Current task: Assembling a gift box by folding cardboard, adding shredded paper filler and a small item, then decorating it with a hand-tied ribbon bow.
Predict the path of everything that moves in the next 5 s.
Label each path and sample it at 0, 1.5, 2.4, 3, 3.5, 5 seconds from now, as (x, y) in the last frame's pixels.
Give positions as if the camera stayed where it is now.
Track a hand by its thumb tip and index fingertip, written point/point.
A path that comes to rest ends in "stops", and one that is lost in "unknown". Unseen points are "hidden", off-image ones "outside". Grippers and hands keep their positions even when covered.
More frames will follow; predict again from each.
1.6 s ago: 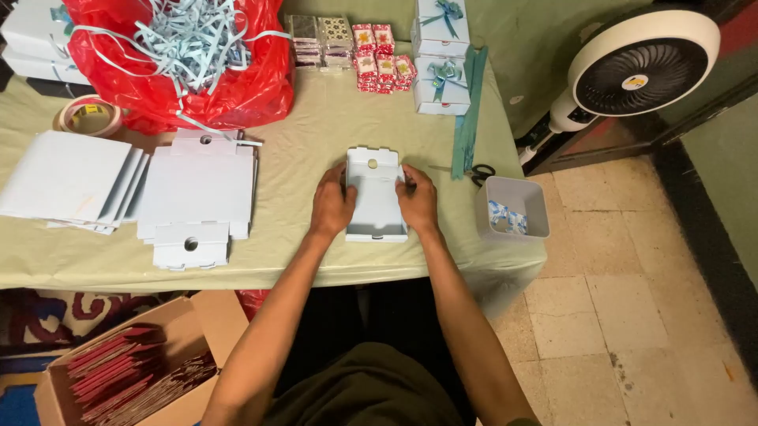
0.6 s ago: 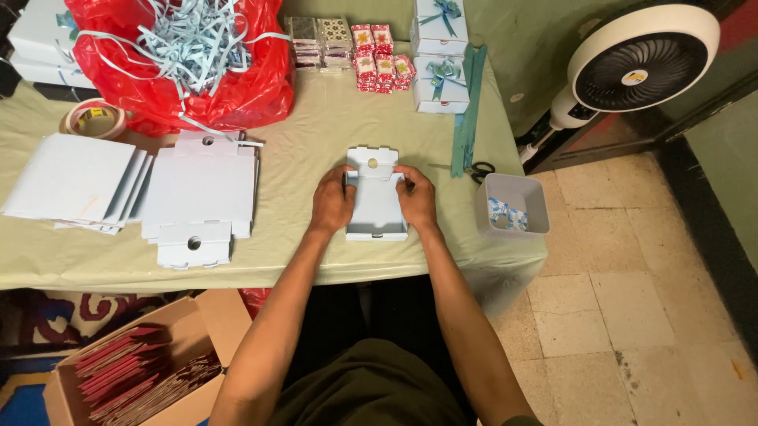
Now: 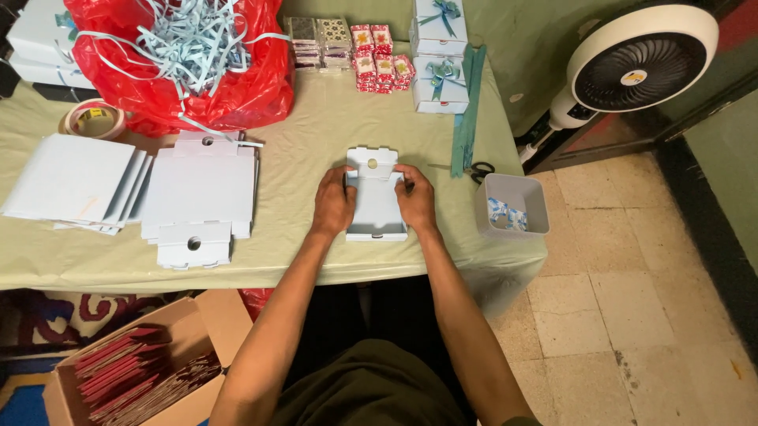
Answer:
left hand: (348, 186)/(350, 168) (349, 191)/(344, 165) (351, 190)/(346, 170) (359, 177)/(349, 176) (355, 185)/(349, 174) (353, 177)/(357, 184)

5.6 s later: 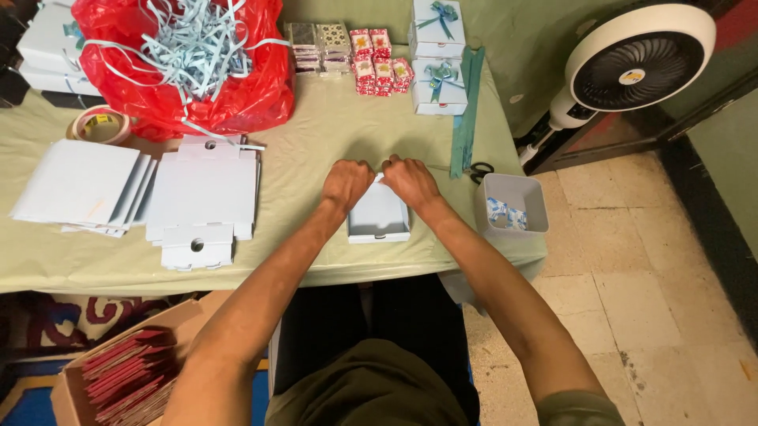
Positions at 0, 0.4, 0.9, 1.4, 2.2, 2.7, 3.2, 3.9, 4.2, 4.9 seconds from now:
left hand: (353, 180)/(356, 186) (350, 177)/(354, 181) (349, 178)/(353, 182) (347, 178)/(352, 181) (347, 176)/(352, 181) (349, 174)/(352, 179) (345, 183)/(344, 180) (343, 182)/(341, 178) stops

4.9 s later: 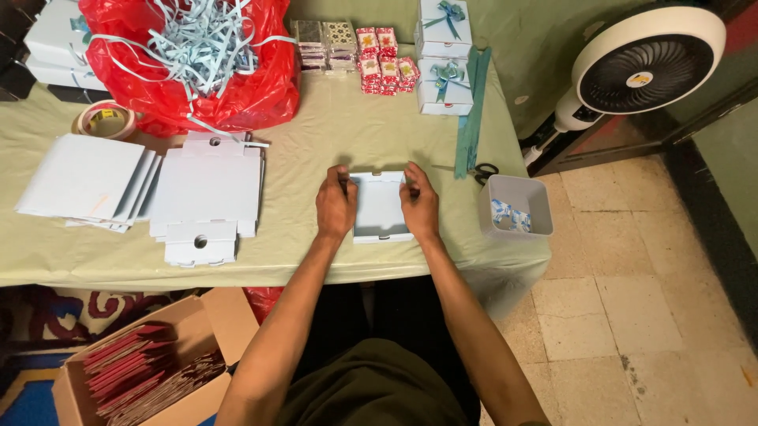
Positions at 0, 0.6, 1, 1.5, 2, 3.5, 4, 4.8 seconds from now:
light blue cardboard box tray: (380, 207) (381, 209) (384, 207) (423, 201) stops
light blue cardboard box sleeve: (82, 176) (82, 176) (82, 176) (82, 176) (82, 176) (210, 177) (331, 187) (334, 216)
left hand: (349, 182)/(346, 173) (348, 184)/(348, 176) (353, 182)/(354, 178) (356, 197)/(356, 187) (169, 235)/(180, 230) (202, 225)/(207, 218) (325, 224)/(342, 226) (315, 208)/(319, 213)
right hand: (403, 185)/(408, 165) (402, 183)/(409, 165) (350, 231)/(395, 188) (391, 223)/(436, 179) (237, 206)/(240, 199) (215, 195)/(244, 161) (315, 240)/(367, 173) (374, 202)/(372, 197)

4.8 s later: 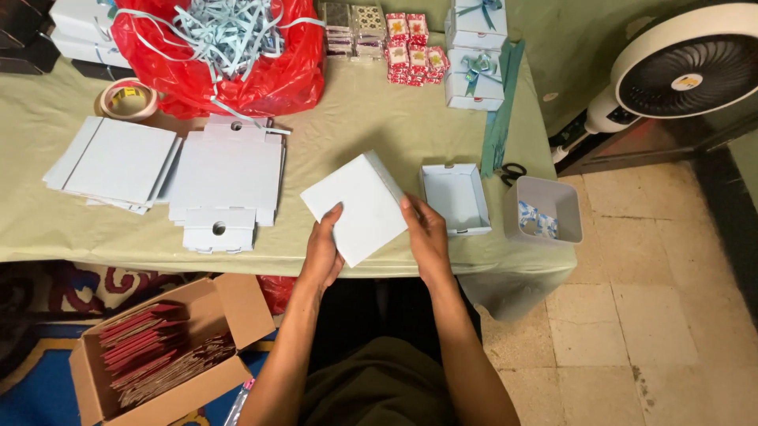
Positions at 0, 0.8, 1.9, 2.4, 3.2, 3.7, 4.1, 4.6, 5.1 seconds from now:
light blue cardboard box tray: (455, 199) (455, 199) (452, 197) (408, 218) (404, 222) (416, 216) stops
light blue cardboard box sleeve: (359, 208) (355, 211) (356, 177) (347, 172) (355, 167) (371, 167) stops
left hand: (341, 200)/(343, 204) (313, 204)/(357, 187) (311, 166)/(352, 153) (306, 167)/(344, 152) (327, 161)/(353, 159) (366, 166)/(327, 163) (366, 181)/(318, 156) (350, 216)/(382, 142) (353, 219)/(403, 158)
right hand: (402, 197)/(399, 191) (397, 202)/(392, 212) (415, 212)/(473, 176) (385, 256)/(427, 200) (393, 264)/(416, 198) (407, 255)/(429, 194) (407, 254)/(428, 194) stops

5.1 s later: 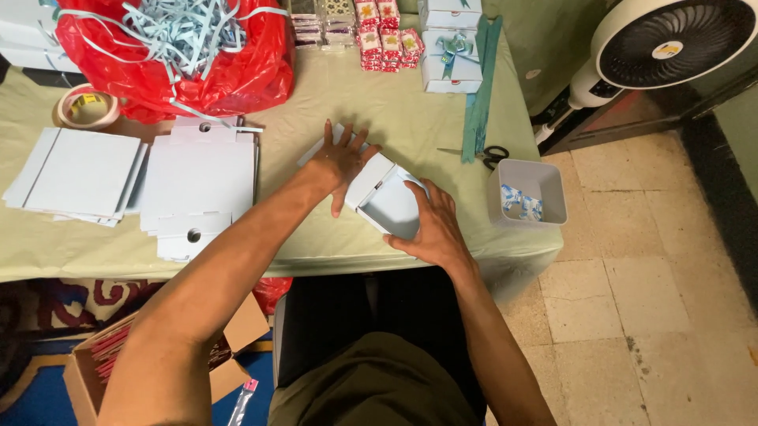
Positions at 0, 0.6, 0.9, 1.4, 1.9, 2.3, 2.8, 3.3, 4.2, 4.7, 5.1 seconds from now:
light blue cardboard box tray: (394, 205) (398, 205) (399, 203) (396, 204) (393, 207) (393, 203) (389, 201) (388, 201) (383, 203) stops
light blue cardboard box sleeve: (347, 164) (350, 163) (351, 164) (355, 168) (356, 169) (355, 168) (356, 170) (363, 163) (375, 147) stops
left hand: (332, 216)/(380, 149) (335, 217)/(376, 150) (336, 218)/(377, 149) (345, 223)/(379, 154) (342, 221)/(384, 156) (342, 220)/(383, 157) (339, 218)/(385, 158) (339, 203)/(399, 154) (362, 170)/(339, 156) (349, 189)/(340, 166) (343, 188)/(337, 168)
right hand: (388, 242)/(408, 182) (387, 240)/(412, 183) (388, 239)/(413, 183) (386, 243)/(407, 186) (388, 246)/(404, 191) (383, 238)/(404, 187) (378, 233)/(401, 186) (371, 226)/(404, 190) (402, 183)/(420, 162) (406, 178)/(407, 165) (398, 182)/(406, 169)

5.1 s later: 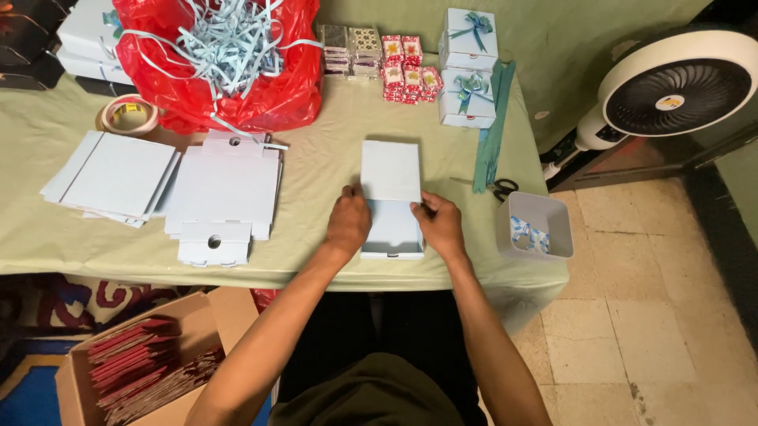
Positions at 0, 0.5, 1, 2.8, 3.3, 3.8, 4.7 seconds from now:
bunch of light blue shredded paper: hidden hidden (224, 34) hidden (409, 80) (420, 135) (388, 218)
left hand: (358, 207)/(354, 188) (306, 162)/(299, 146) (330, 212)/(330, 200) (319, 213)/(300, 206) (354, 228)/(213, 42) (450, 207)/(431, 74) (394, 248)/(381, 197)
right hand: (413, 205)/(421, 194) (363, 126)/(361, 116) (245, 58)/(192, 43) unknown

